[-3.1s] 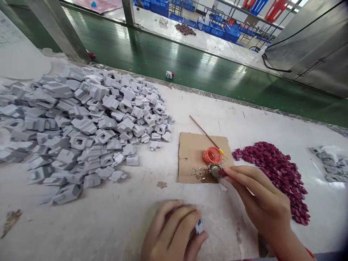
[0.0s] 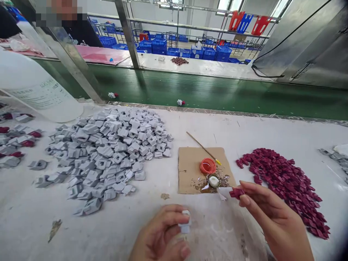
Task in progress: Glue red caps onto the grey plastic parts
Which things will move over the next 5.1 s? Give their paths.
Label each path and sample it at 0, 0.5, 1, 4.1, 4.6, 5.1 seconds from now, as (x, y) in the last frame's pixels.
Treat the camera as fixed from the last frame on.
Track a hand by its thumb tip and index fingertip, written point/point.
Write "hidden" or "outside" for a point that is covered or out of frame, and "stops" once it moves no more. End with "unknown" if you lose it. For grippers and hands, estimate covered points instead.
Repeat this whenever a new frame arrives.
red cap: (236, 193) (214, 180) (209, 226) hidden hidden hidden
right hand: (242, 195)/(239, 185) (221, 184)/(214, 180) (220, 233)/(213, 228) (226, 184)/(218, 178) (223, 184)/(217, 178) (224, 182)/(219, 172)

